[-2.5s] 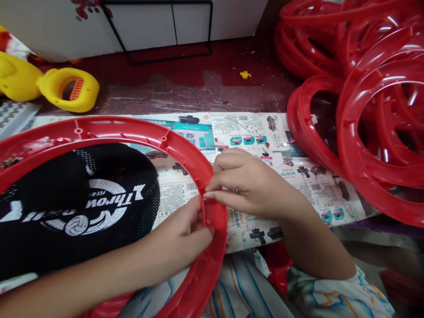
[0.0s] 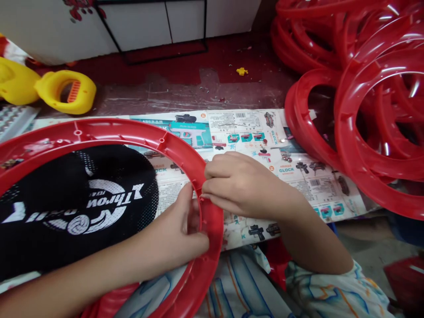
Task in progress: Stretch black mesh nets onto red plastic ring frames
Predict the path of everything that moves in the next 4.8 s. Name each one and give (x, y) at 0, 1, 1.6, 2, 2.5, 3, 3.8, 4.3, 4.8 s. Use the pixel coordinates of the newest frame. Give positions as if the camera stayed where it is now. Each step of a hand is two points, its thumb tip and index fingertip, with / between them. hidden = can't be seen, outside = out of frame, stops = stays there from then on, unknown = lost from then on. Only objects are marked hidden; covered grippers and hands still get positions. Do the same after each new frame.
red plastic ring frame: (91, 234) (91, 233) (85, 235) (85, 235) (92, 236) (94, 235) (93, 232) (92, 235) (91, 243)
left hand: (211, 235)/(211, 187) (207, 235)/(208, 191) (207, 234)/(210, 194) (209, 231)/(211, 195) (206, 234)/(209, 190) (207, 235)/(208, 190) (198, 229)/(200, 205) (198, 228)/(203, 229) (199, 233)/(203, 236)
right hand: (205, 190)/(211, 194) (205, 194)/(206, 199) (204, 200)/(213, 203) (201, 200)/(215, 203) (203, 199)/(214, 203) (205, 203)/(202, 198) (209, 196)/(222, 207) (208, 193)/(211, 198) (209, 176)/(209, 179)

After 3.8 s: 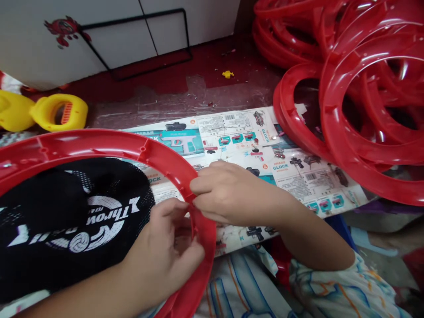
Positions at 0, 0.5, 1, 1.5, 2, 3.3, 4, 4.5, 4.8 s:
red plastic ring frame: (83, 247) (81, 251) (79, 258) (88, 262) (78, 259) (69, 261) (64, 259) (62, 257) (71, 255)
left hand: (192, 234)/(192, 210) (190, 233)/(196, 234) (192, 238)/(196, 241) (194, 247)/(202, 247) (204, 239)/(185, 206) (202, 238)/(203, 203) (204, 232)/(198, 202) (206, 225)/(198, 201) (202, 246)/(204, 201)
right hand: (200, 200)/(214, 210) (197, 198)/(203, 202) (193, 182)/(196, 184) (185, 184)/(194, 185) (188, 183)/(194, 188) (187, 199)/(196, 195) (187, 220)/(184, 220) (182, 216)/(181, 208) (192, 210)/(197, 219)

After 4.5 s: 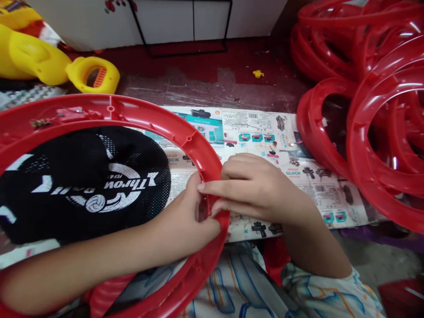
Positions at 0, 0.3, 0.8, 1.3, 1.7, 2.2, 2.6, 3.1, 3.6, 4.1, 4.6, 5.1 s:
red plastic ring frame: (99, 212) (105, 212) (98, 208) (80, 204) (91, 205) (96, 211) (97, 214) (104, 213) (112, 216) (107, 215) (109, 213) (102, 216)
left hand: (221, 214)/(216, 190) (215, 231)/(219, 192) (213, 230)/(216, 183) (213, 225)/(212, 174) (213, 228)/(211, 180) (214, 234)/(215, 180) (212, 236)/(216, 182) (219, 242)/(225, 190) (215, 249)/(221, 193) (213, 250)/(219, 194) (228, 225)/(229, 192) (220, 192)/(218, 178)
right hand: (212, 198)/(206, 192) (217, 196)/(217, 205) (221, 200)/(219, 211) (214, 197)/(207, 207) (214, 187)/(207, 194) (215, 176)/(210, 178) (209, 177)/(216, 179) (222, 167)/(214, 173) (224, 173)/(217, 184) (217, 185)/(219, 183) (214, 180)/(227, 184) (219, 171)/(222, 175)

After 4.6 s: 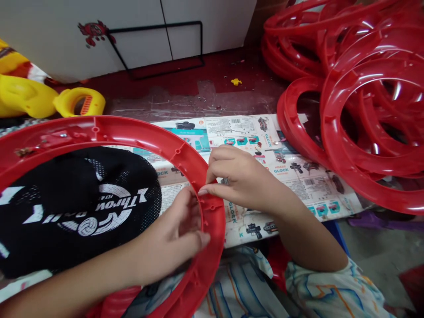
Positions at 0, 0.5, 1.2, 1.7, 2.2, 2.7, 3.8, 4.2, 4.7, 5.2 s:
red plastic ring frame: (91, 231) (84, 234) (91, 235) (91, 241) (132, 229) (149, 212) (92, 237) stops
left hand: (215, 228)/(216, 196) (205, 197)/(203, 183) (208, 206)/(208, 190) (215, 212)/(215, 189) (212, 191)/(203, 166) (210, 218)/(201, 173) (209, 229)/(210, 198) (206, 199)/(203, 184) (206, 224)/(212, 205) (206, 195)/(203, 181)
right hand: (196, 187)/(211, 188) (198, 177)/(205, 180) (201, 177)/(199, 189) (202, 180)/(202, 188) (204, 167)/(196, 174) unknown

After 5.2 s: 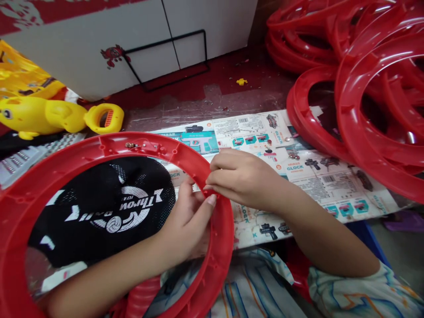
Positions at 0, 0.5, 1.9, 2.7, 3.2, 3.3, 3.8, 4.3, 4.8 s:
red plastic ring frame: (116, 234) (116, 230) (113, 231) (106, 235) (117, 234) (117, 235) (113, 237) (106, 235) (107, 229)
left hand: (216, 195)/(212, 182) (220, 216)/(220, 201) (222, 219)/(223, 199) (215, 214)/(216, 201) (222, 200)/(221, 195) (218, 192)/(217, 190) (219, 193)/(213, 187) (219, 196)/(212, 183) (221, 197)/(217, 184)
right hand: (207, 179)/(214, 185) (215, 179)/(212, 190) (209, 180)/(210, 187) (210, 178)/(210, 186) (211, 174)/(216, 180) (210, 175)/(215, 180) (213, 176)/(223, 186) (213, 194)/(222, 197) (212, 179)/(215, 184)

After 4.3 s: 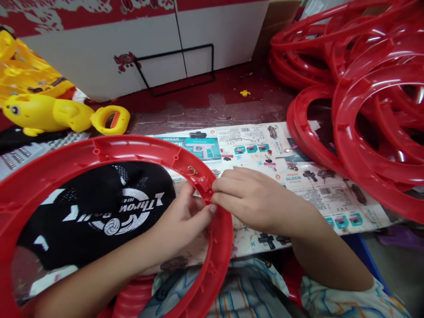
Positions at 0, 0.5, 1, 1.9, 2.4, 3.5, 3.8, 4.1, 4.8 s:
red plastic ring frame: (113, 238) (115, 235) (109, 236) (202, 197) (220, 194) (221, 182) stops
black mesh net with white logo: (107, 214) (107, 214) (107, 214) (107, 214) (107, 214) (107, 214) (113, 194) (118, 186) hidden
left hand: (220, 204)/(213, 190) (222, 205)/(218, 191) (225, 197)/(211, 184) (140, 183)/(148, 176) (226, 314)/(234, 280) (62, 247)/(24, 238) (93, 233)/(75, 221) (133, 215)/(129, 200) (62, 182)/(72, 154)
right hand: (215, 201)/(223, 205) (215, 187)/(217, 192) (215, 191)/(215, 195) (256, 119)/(254, 135) (272, 122)/(272, 133) (67, 182)/(102, 179) (83, 181)/(98, 164) (85, 175)/(98, 165) unknown

